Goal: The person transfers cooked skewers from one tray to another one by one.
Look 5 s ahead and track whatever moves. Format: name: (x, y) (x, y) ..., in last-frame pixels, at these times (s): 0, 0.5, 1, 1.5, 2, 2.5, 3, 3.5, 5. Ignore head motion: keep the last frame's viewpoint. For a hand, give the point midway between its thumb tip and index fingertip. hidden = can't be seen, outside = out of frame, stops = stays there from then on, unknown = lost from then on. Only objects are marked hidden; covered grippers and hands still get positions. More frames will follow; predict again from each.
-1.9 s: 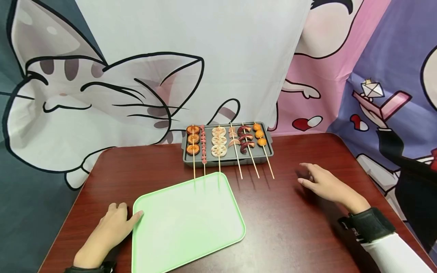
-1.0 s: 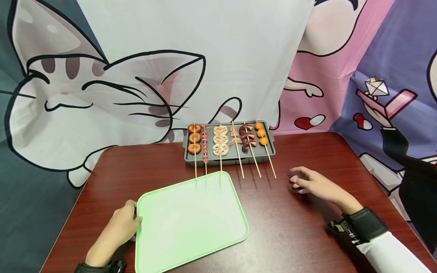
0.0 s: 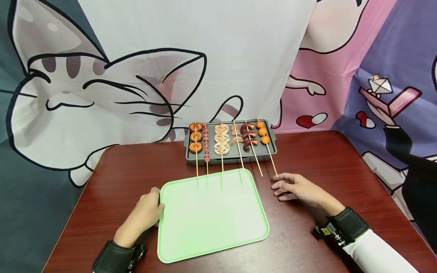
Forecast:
light green plastic tray: (212, 212) (225, 210) (227, 209) (229, 209) (230, 209) (234, 207) stops
left hand: (158, 198) (172, 194) (174, 193) (175, 194) (176, 199) (181, 194) (183, 192) (183, 192) (183, 174)
right hand: (270, 182) (265, 185) (265, 189) (266, 190) (268, 189) (273, 191) stops

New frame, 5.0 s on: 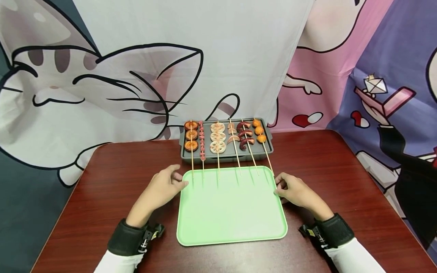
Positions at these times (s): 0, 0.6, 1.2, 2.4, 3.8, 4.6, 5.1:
mushroom skewer with three orange-brown caps: (192, 146) (192, 146) (192, 146) (191, 145) (187, 161) (188, 176) (188, 186)
left hand: (178, 173) (180, 159) (186, 163) (188, 163) (183, 185) (183, 202) (184, 214)

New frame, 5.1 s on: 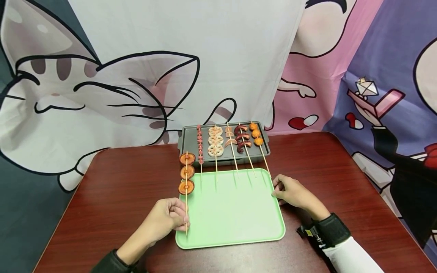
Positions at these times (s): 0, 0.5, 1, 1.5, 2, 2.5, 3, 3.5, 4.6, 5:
mushroom skewer with three orange-brown caps: (186, 189) (187, 200) (189, 209) (188, 214) stops
left hand: (182, 216) (182, 228) (183, 238) (183, 242) (182, 241) (182, 241) (178, 222) (176, 184) (193, 168) (196, 168)

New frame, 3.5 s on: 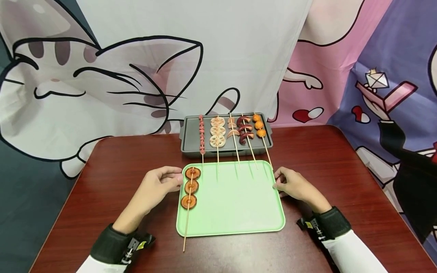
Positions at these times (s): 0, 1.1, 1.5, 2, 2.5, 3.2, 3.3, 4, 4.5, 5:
skewer of small red meat pieces: (202, 143) (202, 143) (202, 142) (200, 141) (202, 150) (200, 166) (199, 168) (203, 187) (203, 195) (201, 203)
left hand: (177, 175) (194, 159) (197, 160) (198, 163) (199, 178) (195, 196) (194, 200) (194, 221) (196, 228) (195, 235)

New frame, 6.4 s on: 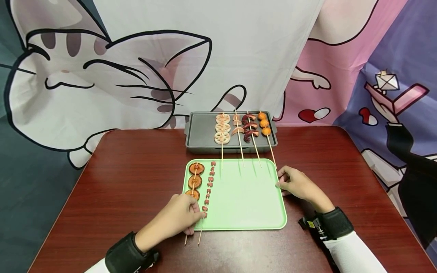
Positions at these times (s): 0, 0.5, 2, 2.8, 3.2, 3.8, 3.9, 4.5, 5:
lotus root slice skewer: (223, 138) (223, 138) (223, 138) (222, 137) (222, 137) (222, 137) (222, 137) (223, 143) (224, 154)
left hand: (196, 217) (200, 191) (217, 153) (218, 154) (218, 154) (218, 155) (219, 156) (219, 165) (218, 179)

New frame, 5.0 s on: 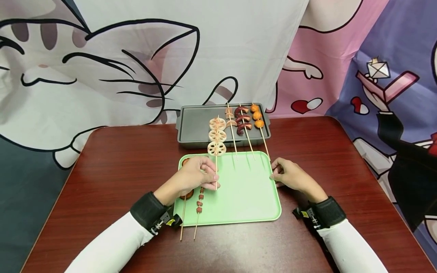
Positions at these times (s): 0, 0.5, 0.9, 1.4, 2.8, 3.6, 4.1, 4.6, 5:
lotus root slice skewer: (216, 149) (214, 162) (216, 174) (219, 188) (216, 193) stops
left hand: (212, 175) (210, 190) (209, 203) (213, 217) (211, 219) (171, 172) (170, 173) (174, 178) (174, 179)

